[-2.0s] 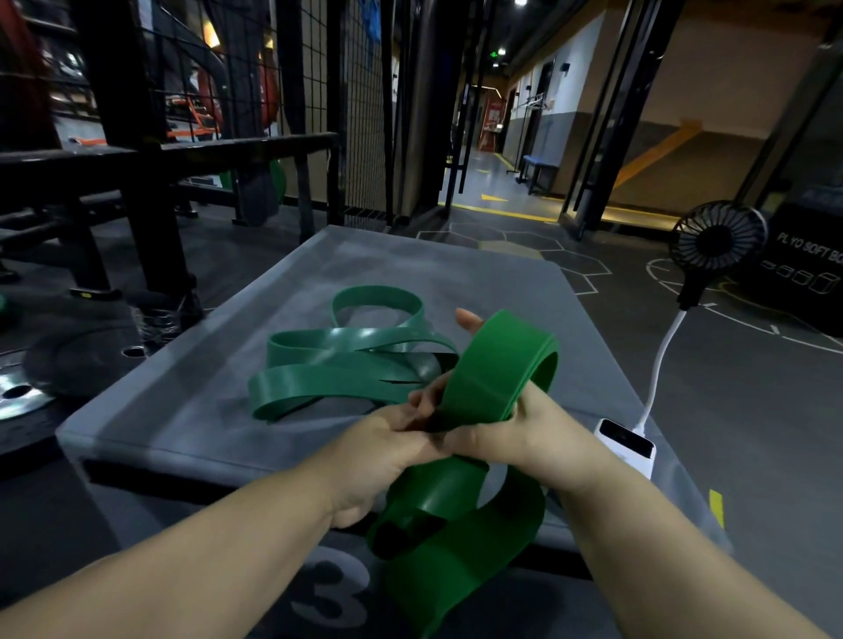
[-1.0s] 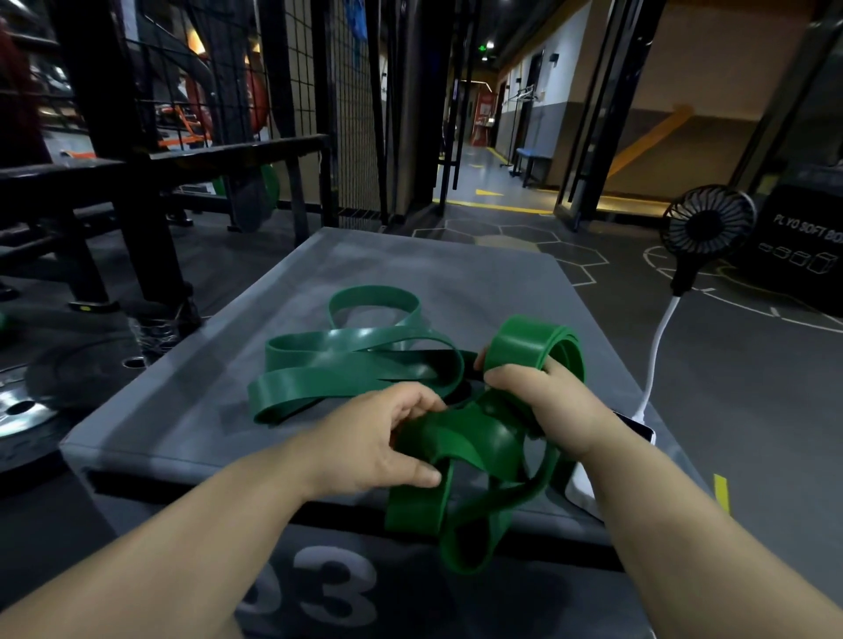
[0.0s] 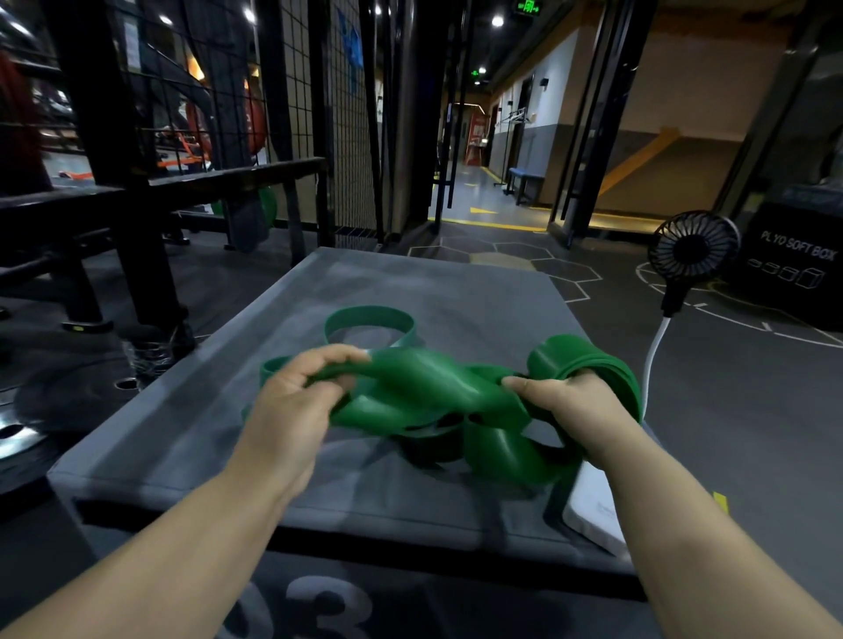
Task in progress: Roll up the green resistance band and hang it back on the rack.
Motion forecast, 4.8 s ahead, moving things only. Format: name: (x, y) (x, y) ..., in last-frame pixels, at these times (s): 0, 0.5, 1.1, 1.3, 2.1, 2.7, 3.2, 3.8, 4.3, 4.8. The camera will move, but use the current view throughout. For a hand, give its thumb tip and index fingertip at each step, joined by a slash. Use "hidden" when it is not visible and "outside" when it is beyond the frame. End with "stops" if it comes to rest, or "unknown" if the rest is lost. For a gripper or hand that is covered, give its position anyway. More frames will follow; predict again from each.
bright green resistance band: (487, 402) (533, 407) (521, 438) (523, 443) (502, 396) (451, 448) (441, 481) (452, 480) (442, 486) (425, 475)
left hand: (350, 380)/(369, 354) (419, 522)/(442, 453) (491, 510)/(476, 452) (480, 480)/(480, 451) (419, 450)/(407, 434) (379, 376)/(395, 378) (394, 401)/(390, 388) (419, 429)/(411, 367) (386, 381)/(396, 400) (407, 384)/(385, 405)
right hand: (497, 384)/(512, 384) (527, 352)/(527, 371) (500, 334)/(491, 358) (505, 333)/(494, 357) (521, 340)/(533, 362) (427, 536)/(420, 477) (429, 533)/(402, 516) (460, 521)/(401, 515) (470, 533)/(420, 518) (508, 482)/(438, 470)

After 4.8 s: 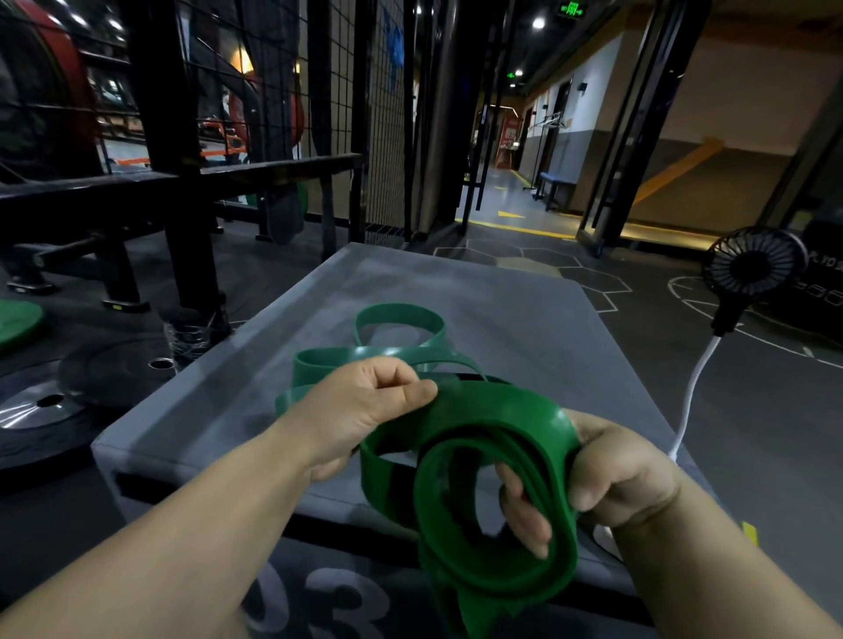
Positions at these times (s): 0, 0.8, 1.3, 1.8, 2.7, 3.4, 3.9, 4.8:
bright green resistance band: (468, 481) (507, 509) (500, 498) (506, 502) (502, 448) (463, 427) (426, 387) (384, 362)
left hand: (451, 386)/(426, 406) (498, 499)/(505, 418) (471, 466)/(497, 422) (479, 483)/(471, 373) (470, 385)/(442, 387) (471, 369)/(484, 360) (350, 302)/(380, 331) (248, 278)/(293, 281)
right hand: (556, 497)/(484, 477) (564, 462)/(507, 451) unknown

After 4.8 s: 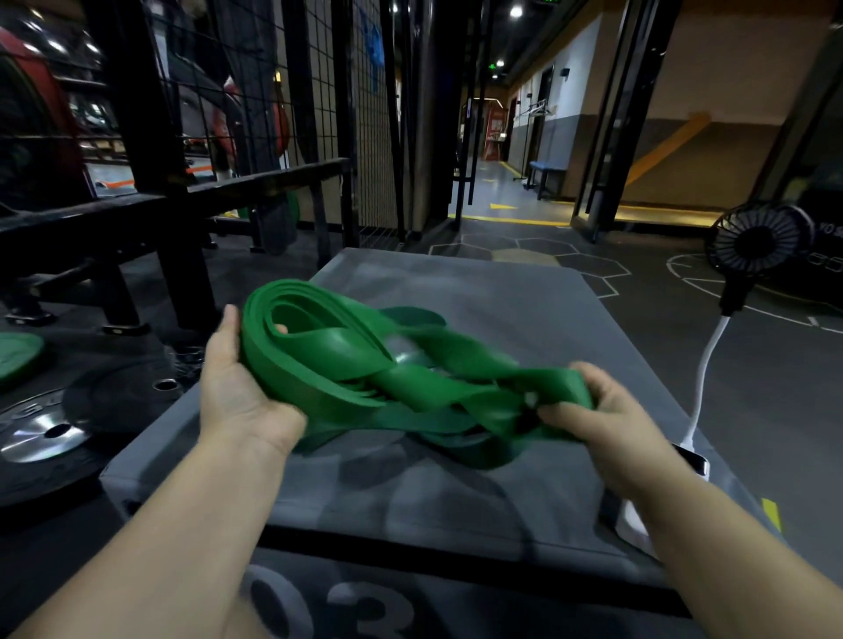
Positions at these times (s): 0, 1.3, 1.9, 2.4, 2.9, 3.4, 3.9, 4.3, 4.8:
bright green resistance band: (389, 372) (396, 364) (414, 378) (416, 369) (436, 394) (454, 437) (458, 429) stops
left hand: (242, 297)/(289, 296) (238, 295)/(285, 293) (310, 310)/(360, 315) (301, 310)/(354, 311) (370, 335)/(409, 342) (453, 373)/(467, 382) (439, 370)/(468, 379) (442, 372)/(472, 379) (466, 383)/(480, 383)
right hand: (537, 428)/(551, 397) (544, 407)/(556, 387) (518, 409)/(546, 354) (559, 382)/(561, 340) (561, 391)/(548, 373) (523, 426)/(487, 395) (493, 414)/(529, 382) (486, 408)/(515, 388) (495, 417)/(511, 387)

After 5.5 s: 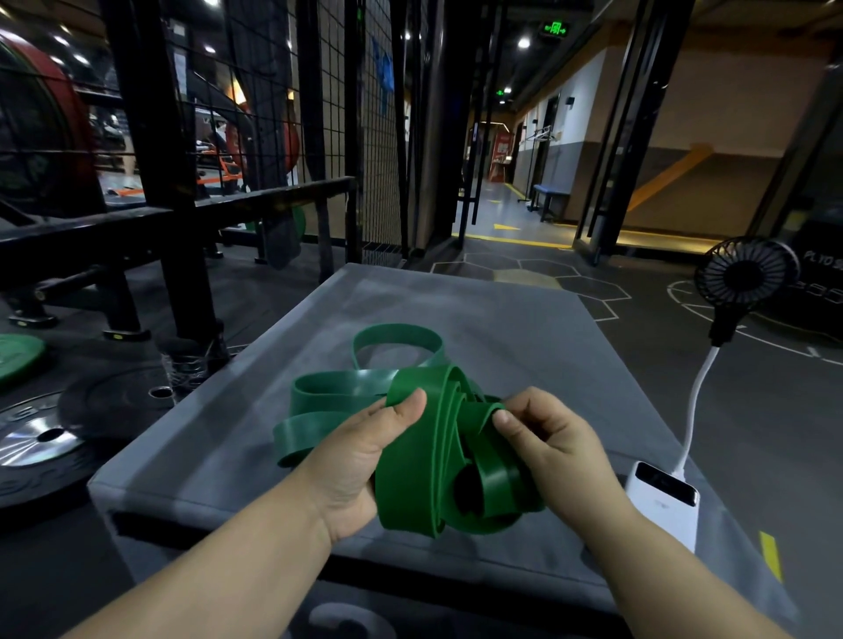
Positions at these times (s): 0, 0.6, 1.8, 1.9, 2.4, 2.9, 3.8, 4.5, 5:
bright green resistance band: (448, 451) (455, 456) (497, 433) (524, 421) (513, 453) (514, 443) (498, 428) (409, 430) (155, 456)
left hand: (435, 396)/(453, 400) (456, 415)/(460, 409) (474, 444)/(473, 413) (447, 402)/(424, 404) (473, 462)/(473, 400) (470, 445)/(468, 388) (472, 422)/(459, 383) (376, 417)/(398, 381) (83, 454)/(137, 382)
right hand: (491, 416)/(501, 434) (482, 415)/(496, 400) (498, 464)/(489, 391) (529, 438)/(512, 380) (546, 456)/(487, 397) (544, 433)/(483, 384) (521, 424)/(495, 371) (423, 429)/(396, 363) (128, 405)/(125, 370)

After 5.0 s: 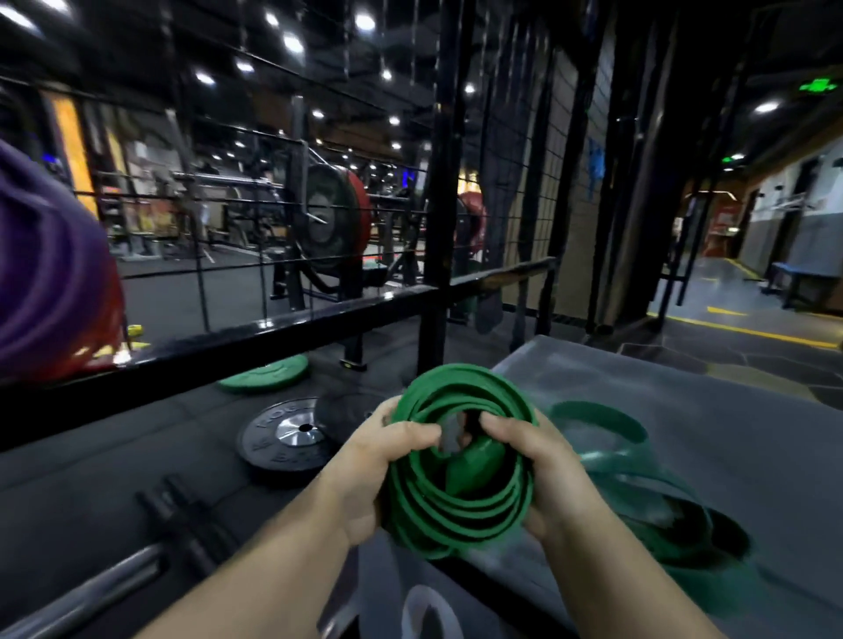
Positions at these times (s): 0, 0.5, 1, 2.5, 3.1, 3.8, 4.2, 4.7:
bright green resistance band: (461, 458) (327, 334) (222, 255) (241, 254) (240, 257) hidden hidden hidden
dark green resistance band: (639, 494) (639, 494) (639, 494) (639, 494) (639, 494) (639, 494) (643, 466) (653, 484)
left hand: (446, 444)/(460, 408) (302, 325)/(285, 295) (211, 275)/(203, 250) (206, 274)/(175, 275) (264, 340)/(250, 360) (580, 474)/(554, 453) (595, 483)/(579, 473) (583, 540)/(575, 513)
right hand: (474, 422)/(450, 399) (326, 278)/(306, 264) (174, 185)/(169, 166) (244, 215)/(245, 217) (350, 276)/(333, 295) (644, 501)/(668, 494) (696, 558)/(776, 548) (697, 520)/(684, 530)

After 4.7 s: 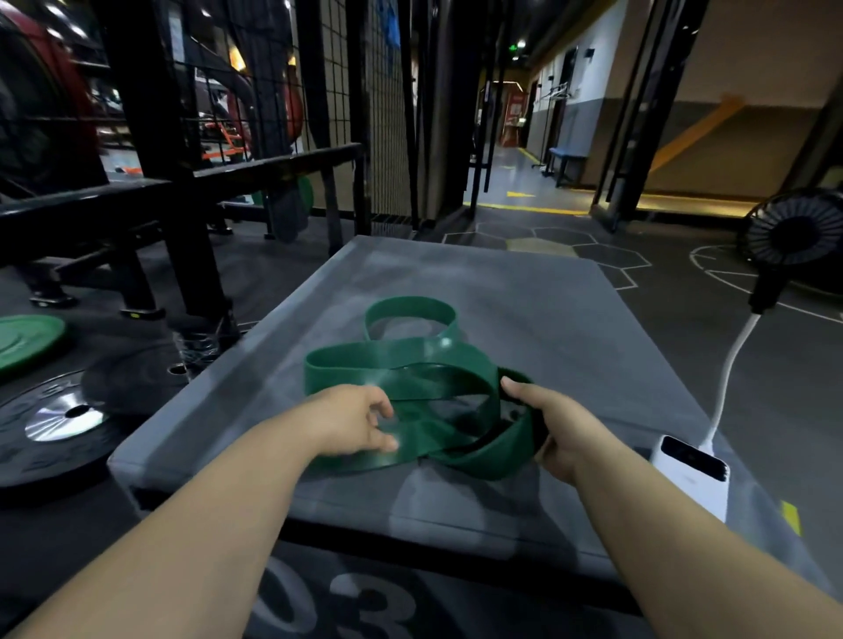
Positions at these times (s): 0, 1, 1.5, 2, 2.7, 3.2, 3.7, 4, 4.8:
dark green resistance band: (421, 393) (494, 376) (571, 401) (628, 408) (656, 464) (618, 607) (558, 634) (488, 583) (516, 506)
left hand: (399, 444)/(391, 417) (399, 450)/(393, 401) (477, 451)/(482, 442) (536, 443)/(550, 392) (519, 521)/(540, 468) outside/(504, 566) (504, 469)/(535, 471) (508, 449)/(513, 453) (502, 449)/(499, 460)
right hand: (494, 389)/(486, 399) (581, 361)/(596, 354) (674, 360)/(683, 349) (723, 376)/(723, 373) (731, 393)/(696, 357) (704, 378)/(629, 398) (521, 508)/(528, 432) (486, 506)/(483, 499) (504, 428)/(508, 368)

